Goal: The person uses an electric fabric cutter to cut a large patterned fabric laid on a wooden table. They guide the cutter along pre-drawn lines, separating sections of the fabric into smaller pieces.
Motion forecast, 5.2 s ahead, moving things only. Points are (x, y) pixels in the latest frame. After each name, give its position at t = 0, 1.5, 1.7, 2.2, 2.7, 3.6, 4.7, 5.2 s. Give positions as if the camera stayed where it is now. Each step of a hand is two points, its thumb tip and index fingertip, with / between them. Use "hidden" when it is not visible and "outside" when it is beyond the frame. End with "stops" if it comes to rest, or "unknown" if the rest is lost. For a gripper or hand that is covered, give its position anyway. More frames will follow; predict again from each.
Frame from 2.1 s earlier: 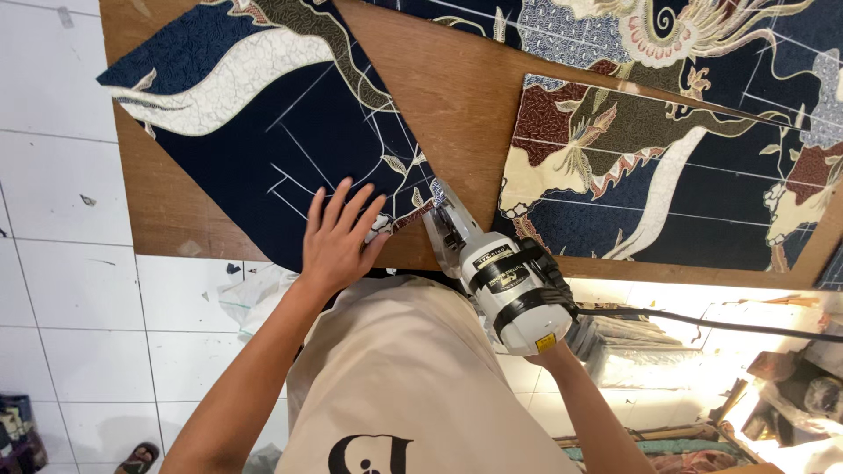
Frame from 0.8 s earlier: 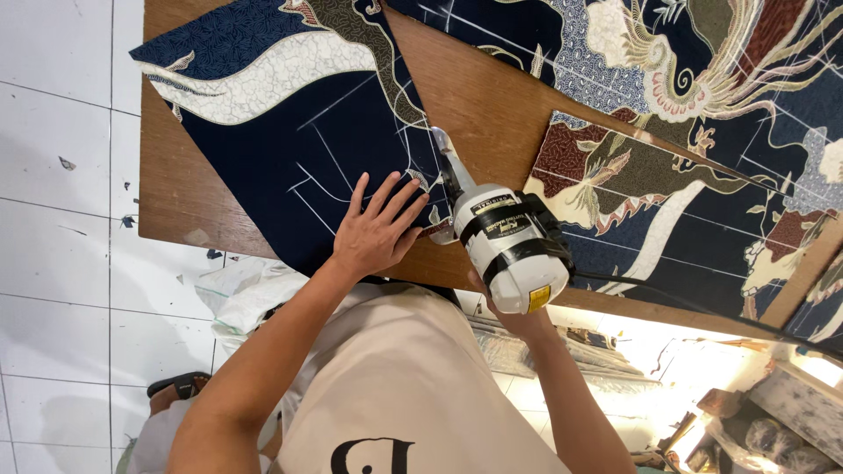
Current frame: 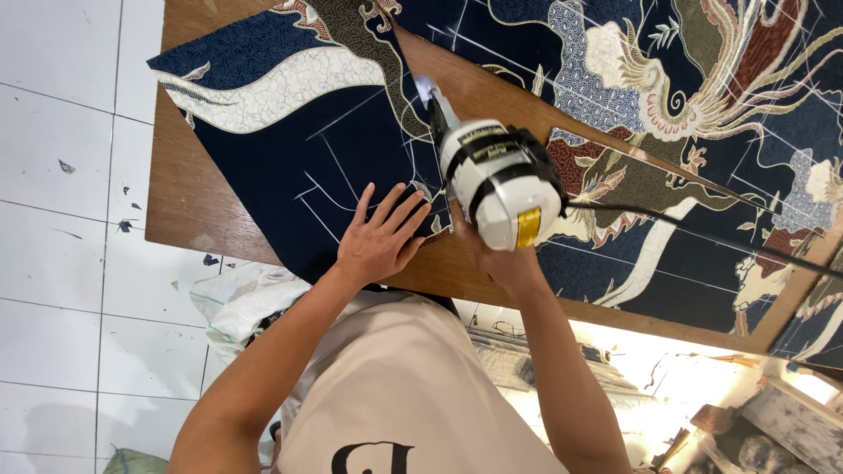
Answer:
white electric fabric cutter: (493, 178) (528, 240) (522, 241) (516, 241) (473, 230) (397, 203) (522, 277) (518, 273)
navy fabric piece with white flower: (323, 145) (293, 148) (293, 175) (303, 180) (312, 185) (282, 165) (307, 170) (291, 153)
left hand: (421, 237)/(427, 205) (326, 256)/(319, 247) (345, 272)/(336, 264) unknown
right hand: (454, 224)/(459, 204) (566, 292)/(556, 266) (565, 280)/(552, 256) (547, 288)/(533, 266) (496, 276)/(481, 254) (438, 247)/(424, 227) (489, 316)/(503, 333) (510, 317)/(515, 305)

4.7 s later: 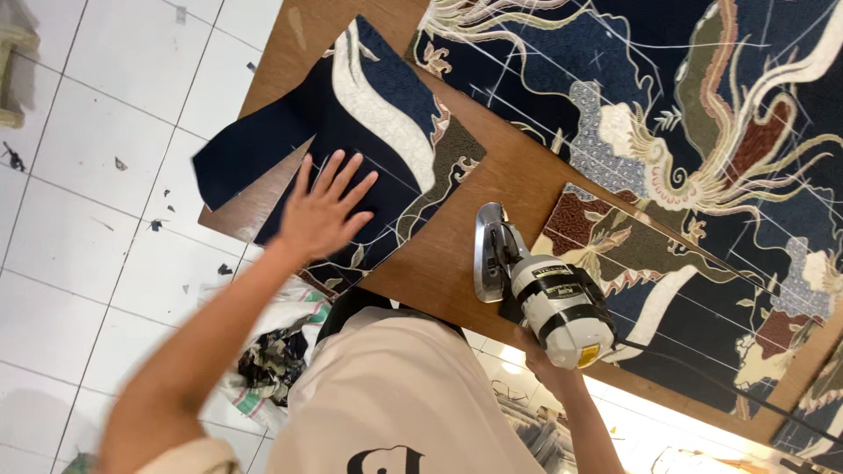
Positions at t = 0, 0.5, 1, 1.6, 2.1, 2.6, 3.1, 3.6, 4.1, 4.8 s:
white electric fabric cutter: (551, 298) (540, 300) (509, 309) (474, 312) (460, 281) (421, 203) (386, 139) (491, 268) (554, 269) (536, 201)
navy fabric piece with white flower: (362, 171) (354, 153) (349, 151) (353, 172) (351, 164) (346, 164) (343, 163) (345, 201) (330, 202) (330, 202)
large navy fabric offcut with white band: hidden hidden hidden hidden hidden hidden hidden (402, 97) (369, 86) (169, 425)
left hand: (366, 217)/(372, 177) (374, 219)/(380, 188) (342, 237)/(341, 230) (337, 188)/(319, 149) (336, 187)/(319, 147) (333, 185)/(314, 144) (337, 188)/(317, 147) (368, 162)/(329, 109) (354, 76)/(346, 63) (172, 459)/(152, 452)
right hand: (515, 333)/(527, 352) (529, 344)/(535, 332) (535, 365)/(532, 343) (464, 368)/(468, 351) (438, 330)/(442, 316) (401, 258)/(406, 245) (366, 200)/(375, 182) (504, 308)/(507, 298) (526, 312)/(529, 310) (520, 259)/(538, 267)

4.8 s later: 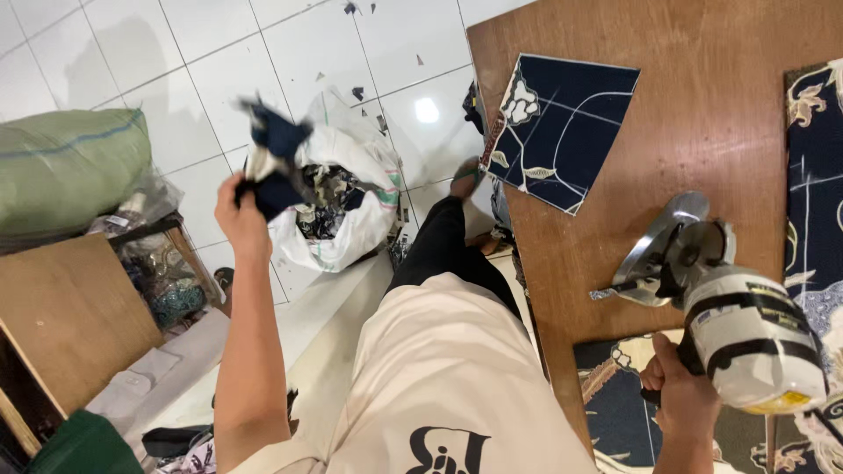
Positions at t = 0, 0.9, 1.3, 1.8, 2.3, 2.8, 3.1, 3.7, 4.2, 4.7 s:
white electric fabric cutter: (732, 319) (648, 367) (599, 358) (591, 346) (598, 349) (591, 334) (583, 321) (577, 306) (589, 282) (597, 272)
navy fabric piece with white flower: (560, 129) (611, 164) (631, 150) (609, 169) (604, 167) (612, 167) (609, 164) (604, 169) (605, 171) (611, 166)
left hand: (251, 186)/(246, 166) (597, 207)/(641, 178) (585, 208)/(591, 196) (577, 178)/(608, 140) (573, 174)/(604, 140) (578, 174)/(610, 138) (578, 176)/(611, 138) (577, 184)/(602, 148) (579, 183)/(604, 149) (585, 185)/(611, 150)
right hand: (655, 339)/(666, 360) (594, 371)/(589, 378) (565, 388)/(577, 377) (586, 404)/(597, 374) (596, 405)/(603, 378) (581, 392)/(590, 369) (564, 376)/(575, 360) (527, 327)/(533, 326) (531, 286)/(527, 298) (533, 298)/(542, 274)

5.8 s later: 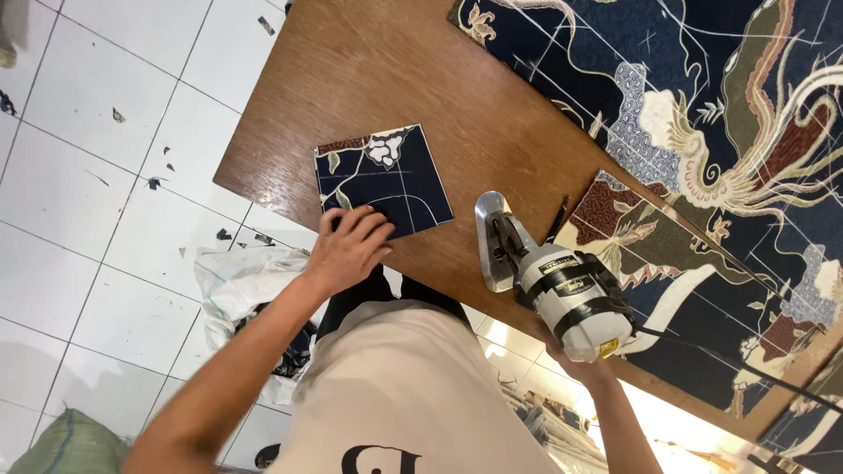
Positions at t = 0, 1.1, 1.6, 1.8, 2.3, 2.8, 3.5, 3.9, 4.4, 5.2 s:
white electric fabric cutter: (564, 290) (515, 309) (525, 294) (530, 287) (540, 268) (538, 250) (560, 306) (564, 292) (501, 271) (496, 396)
navy fabric piece with white flower: (383, 182) (365, 196) (361, 200) (362, 203) (364, 208) (357, 216) (361, 210) (153, 208) stops
small rounded navy fabric offcut: hidden hidden hidden hidden hidden hidden (391, 268) (394, 304) (246, 363) hidden
left hand: (390, 251)/(393, 230) (381, 242)/(368, 197) (386, 246)/(374, 200) (387, 249)/(377, 203) (374, 245)/(363, 195) (369, 252)/(358, 195) (383, 271)/(367, 223) (378, 316)/(387, 304) (282, 373)/(271, 356) (329, 268)/(328, 253)
right hand: (542, 339)/(537, 324) (522, 341)/(498, 334) (510, 342)/(504, 316) (528, 334)/(524, 308) (561, 308)/(555, 285) (571, 285)/(562, 264) (568, 346)/(571, 334) (518, 332)/(530, 334) (459, 311)/(472, 300) (457, 406)/(465, 392)

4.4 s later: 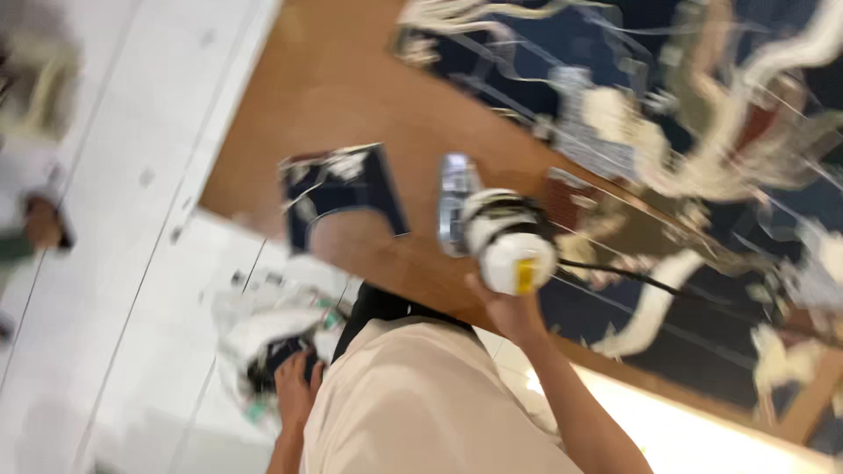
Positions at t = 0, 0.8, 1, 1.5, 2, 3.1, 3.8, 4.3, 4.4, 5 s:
white electric fabric cutter: (502, 237) (523, 366) (554, 395) (701, 428) (725, 416) (675, 341) (657, 316) (648, 304) (644, 301) (597, 268)
thin fabric scrap strip: (431, 176) (431, 176) (365, 215) (237, 251) (192, 224) stops
left hand: (319, 363)/(308, 349) (341, 255)/(343, 245) (324, 235)/(305, 240) (202, 258)/(181, 259) (251, 337)/(246, 336) (515, 367)/(515, 361) (520, 370)/(499, 338) (515, 361)/(500, 327) stops
right hand: (466, 281)/(479, 269) (483, 379)/(490, 365) (512, 413)/(520, 400) (640, 437)/(646, 449) (670, 426)/(668, 433) (684, 389)/(690, 379) (686, 364)/(678, 350) (680, 351)/(670, 335) (678, 351)/(666, 331) (630, 317)/(610, 290)

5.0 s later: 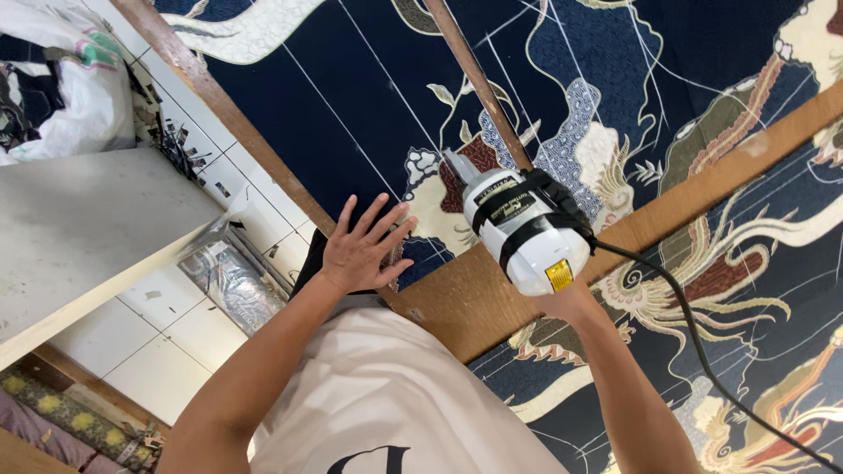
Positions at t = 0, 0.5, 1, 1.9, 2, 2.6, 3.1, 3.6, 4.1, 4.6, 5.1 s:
white electric fabric cutter: (519, 226) (496, 166) (495, 174) (450, 85) (444, 73) outside outside outside (583, 264) (590, 347) (538, 349)
left hand: (411, 261)/(414, 218) (412, 260)/(414, 220) outside (238, 4)/outside (241, 8)/outside (247, 17)/outside (248, 13)/outside outside outside (271, 214)/(258, 189) (370, 270)/(363, 242)
right hand: (522, 284)/(519, 251) (495, 220)/(487, 194) (493, 213)/(489, 188) (428, 135)/(429, 110) (421, 124)/(422, 99) (359, 46)/(364, 22) outside (347, 4)/outside (562, 297)/(571, 278) (573, 377)/(576, 359) (550, 390)/(549, 370)

